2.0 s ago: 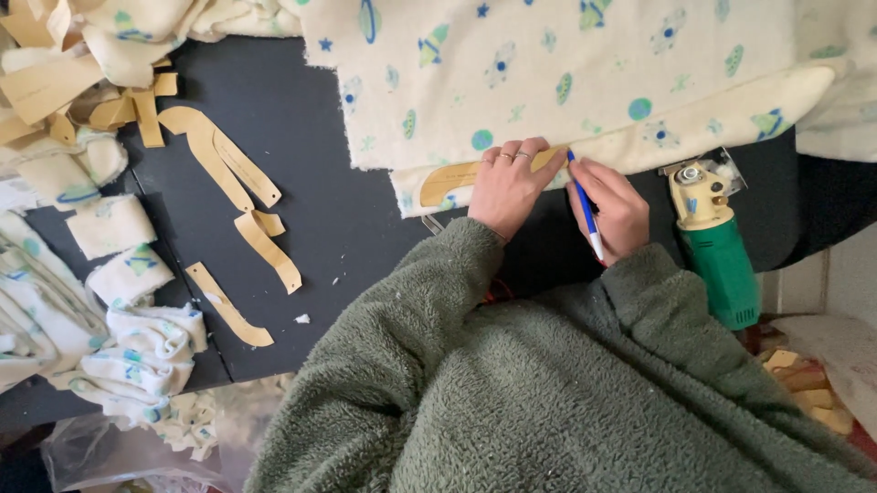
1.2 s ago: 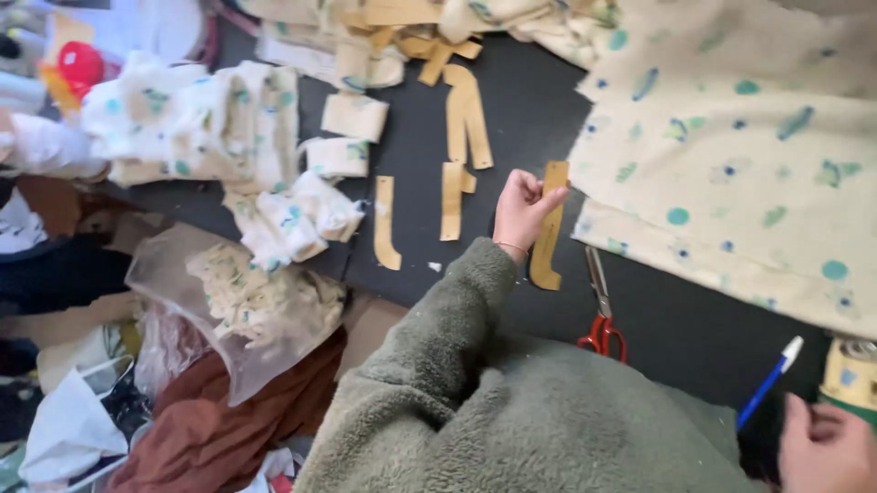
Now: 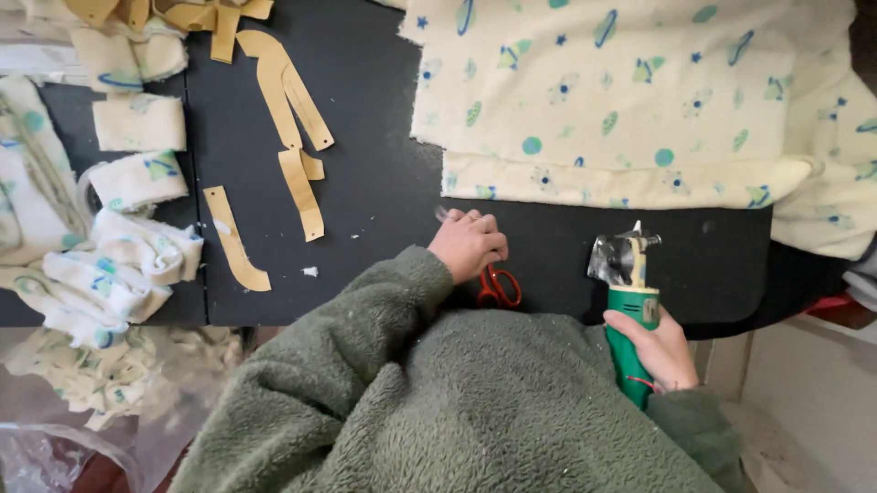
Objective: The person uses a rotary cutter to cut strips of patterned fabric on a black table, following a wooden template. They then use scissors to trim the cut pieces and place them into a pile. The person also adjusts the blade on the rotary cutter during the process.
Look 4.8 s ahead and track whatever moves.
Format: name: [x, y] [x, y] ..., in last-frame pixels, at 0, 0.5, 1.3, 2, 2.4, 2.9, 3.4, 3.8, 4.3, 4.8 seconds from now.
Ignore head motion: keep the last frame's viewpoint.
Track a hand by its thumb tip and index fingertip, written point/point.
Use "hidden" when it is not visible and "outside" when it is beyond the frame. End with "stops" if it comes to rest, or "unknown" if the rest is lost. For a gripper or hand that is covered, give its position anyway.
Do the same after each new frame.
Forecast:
green electric rotary cutter: [632, 312] [619, 273] [616, 278] [611, 274] [614, 262] [613, 261] [615, 248] [618, 239] [619, 228] [644, 225]
red-handled scissors: [488, 270] [421, 245] stops
left hand: [497, 258]/[499, 257] [566, 245]/[588, 199] [569, 250]/[585, 209] stops
right hand: [614, 313]/[616, 305] [598, 274]/[618, 269] [598, 289]/[617, 283] [594, 286]/[615, 276] [598, 273]/[616, 268] [596, 270]/[616, 265] [598, 256]/[614, 250] [600, 245]/[614, 241] [601, 231]/[613, 226] [628, 226]/[638, 213]

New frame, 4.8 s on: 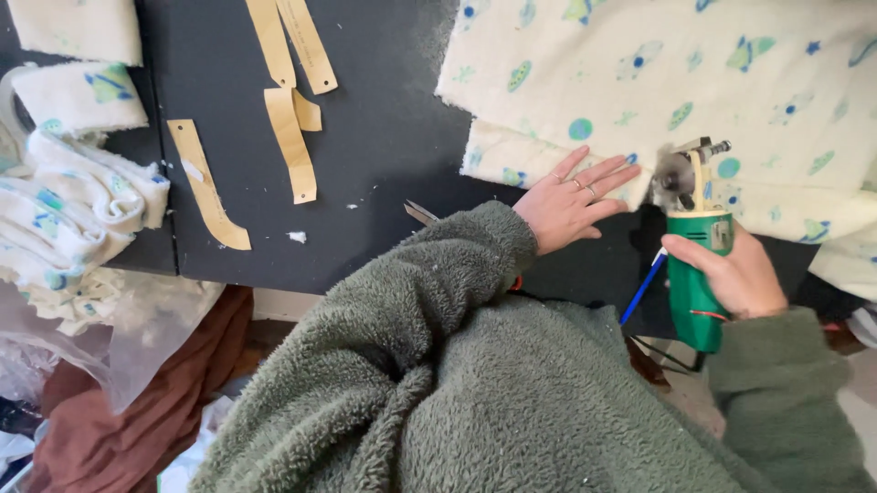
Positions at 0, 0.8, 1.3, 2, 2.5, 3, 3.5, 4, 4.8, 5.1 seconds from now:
green electric rotary cutter: [697, 238] [740, 168] [710, 147] [684, 140] [654, 130] [623, 119] [591, 106] [567, 104] [546, 101] [533, 103]
left hand: [591, 239]/[619, 203] [588, 230]/[623, 193] [584, 227]/[620, 187] [583, 227]/[616, 185] [585, 223]/[615, 185] [582, 224]/[614, 182] [577, 223]/[610, 183] [582, 206]/[597, 183] [557, 255]/[562, 240] [545, 265]/[549, 254]
right hand: [675, 234]/[686, 215] [754, 214]/[753, 153] [728, 193]/[721, 132] [700, 185]/[697, 130] [675, 176]/[673, 104] [642, 163]/[637, 95] [618, 147]/[606, 80] [600, 138]/[573, 67] [581, 137]/[553, 81] [569, 134]/[543, 82]

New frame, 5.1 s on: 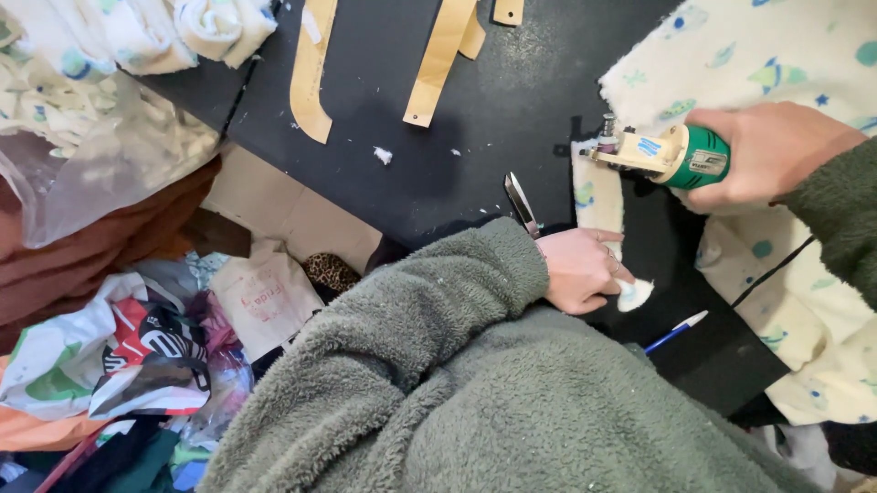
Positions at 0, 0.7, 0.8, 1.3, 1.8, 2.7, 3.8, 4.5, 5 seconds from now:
green electric rotary cutter: [676, 155] [646, 149] [642, 147] [617, 144] [728, 114] [798, 280] stops
red-handled scissors: [522, 205] [522, 205] [522, 205] [522, 205] [522, 205] [522, 205] [638, 328] [636, 304] [635, 299]
large patterned fabric sheet: [770, 86] [770, 86] [770, 86] [770, 86] [851, 60] [853, 193] stops
curved patterned fabric piece: [600, 212] [587, 213] [587, 211] [586, 212] [580, 205] [615, 211] [591, 163] [594, 175] [595, 190]
left hand: [597, 303]/[602, 295] [582, 303]/[594, 303] [582, 302]/[596, 301] [581, 297]/[601, 295] [584, 291]/[602, 289] [597, 171]/[591, 136] [606, 236]/[597, 225] [597, 250]/[592, 244] [597, 248]/[591, 239]
right hand: [695, 203]/[695, 141] [674, 188]/[662, 127] [672, 191]/[658, 126] [650, 187]/[634, 126] [705, 201]/[721, 126] [763, 295]/[820, 298] [605, 351]/[603, 337] [594, 328]/[591, 308] [591, 325]/[584, 304]

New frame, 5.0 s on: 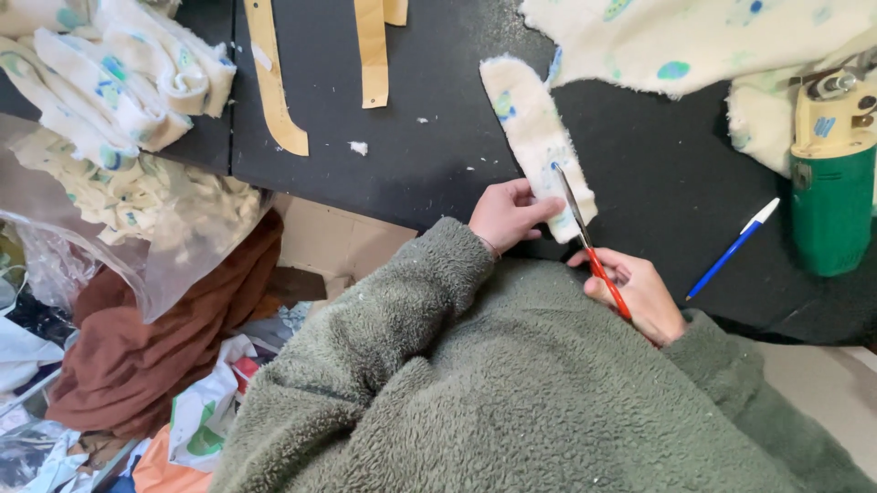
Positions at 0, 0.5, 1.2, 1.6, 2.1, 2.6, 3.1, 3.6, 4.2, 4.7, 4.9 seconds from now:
red-handled scissors: [589, 246] [585, 247] [578, 242] [573, 235] [576, 243] [574, 233] [573, 226] [577, 230] [581, 238] [582, 245] [581, 245]
curved patterned fabric piece: [539, 144] [540, 149] [543, 157] [549, 160] [549, 168] [552, 173] [553, 179] [555, 181] [555, 192] [554, 208] [553, 210]
left hand: [558, 204]/[558, 195] [559, 208]/[556, 203] [550, 194]/[549, 189] [551, 196]/[546, 193] [545, 178]/[537, 177] [547, 190]/[540, 189] [548, 183]/[542, 182] [537, 170]/[510, 141] [537, 194]/[539, 134] [535, 221]/[559, 162] [532, 221]/[555, 162]
right hand: [580, 288]/[574, 268] [579, 294]/[579, 275] [569, 286]/[571, 268] [561, 275]/[560, 255] [571, 286]/[567, 268] [566, 274]/[566, 260] [567, 262]/[558, 241] [569, 277]/[564, 254] [573, 278]/[568, 257] [584, 294]/[572, 267] [591, 295]/[572, 265]

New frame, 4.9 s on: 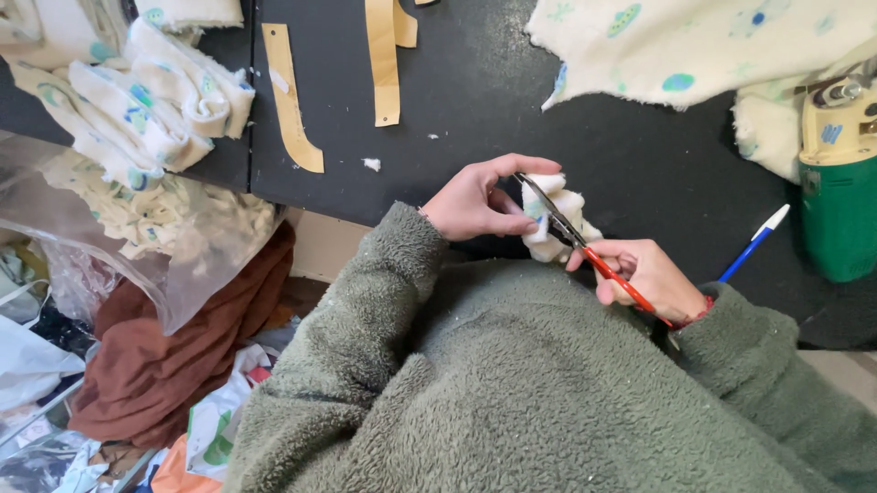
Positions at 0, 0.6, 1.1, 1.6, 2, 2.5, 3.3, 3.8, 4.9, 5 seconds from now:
red-handled scissors: [584, 249] [600, 263] [589, 257] [574, 250] [627, 186] [603, 159] [626, 154] [620, 158] [651, 141] [645, 136]
curved patterned fabric piece: [552, 216] [547, 239] [542, 253] [531, 247] [445, 208] outside outside outside stops
narrow patterned fabric strip: hidden hidden hidden hidden hidden hidden outside [128, 10] [64, 208] [29, 230]
left hand: [532, 227]/[553, 170] [522, 254]/[559, 215] [514, 272]/[557, 233] [515, 271]/[556, 237] [435, 243]/[435, 211] outside [254, 13]/outside outside [27, 246]/[17, 245] [21, 261]/outside
right hand: [592, 300]/[573, 270] [623, 303]/[592, 286] [634, 314]/[592, 280] [613, 309]/[578, 270] [629, 243]/[613, 193] [594, 215]/[591, 162] [615, 203]/[609, 162] [613, 204]/[603, 168] [663, 179]/[664, 148] [660, 172]/[662, 141]

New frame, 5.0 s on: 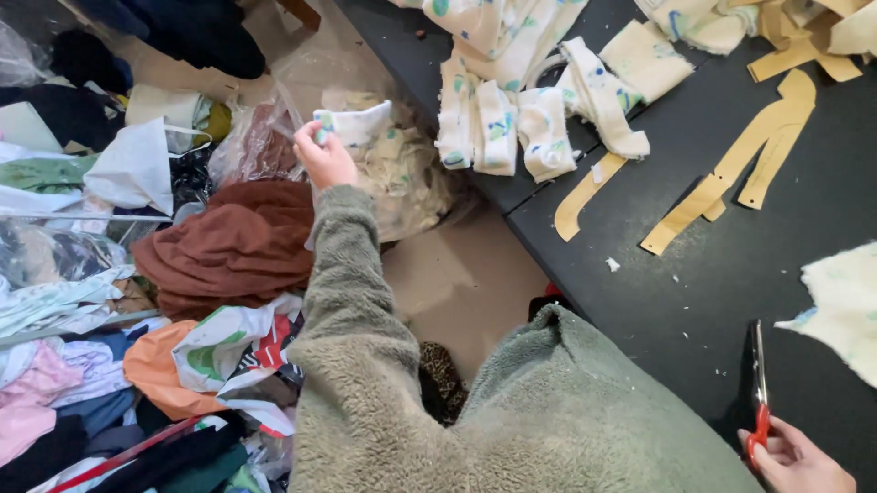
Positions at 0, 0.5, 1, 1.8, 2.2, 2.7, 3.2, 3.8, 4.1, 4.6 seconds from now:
red-handled scissors: [761, 405] [772, 432] stops
large patterned fabric sheet: [844, 307] [844, 307] outside outside stops
left hand: [327, 135]/[317, 125] [792, 296]/[828, 286] outside outside outside outside/[856, 483] [849, 465]/[841, 453] outside/[868, 436] [862, 486]/[854, 475] [845, 485]/[835, 478]
right hand: [753, 442]/[766, 420] [771, 472]/[794, 463] outside outside outside outside outside outside outside outside

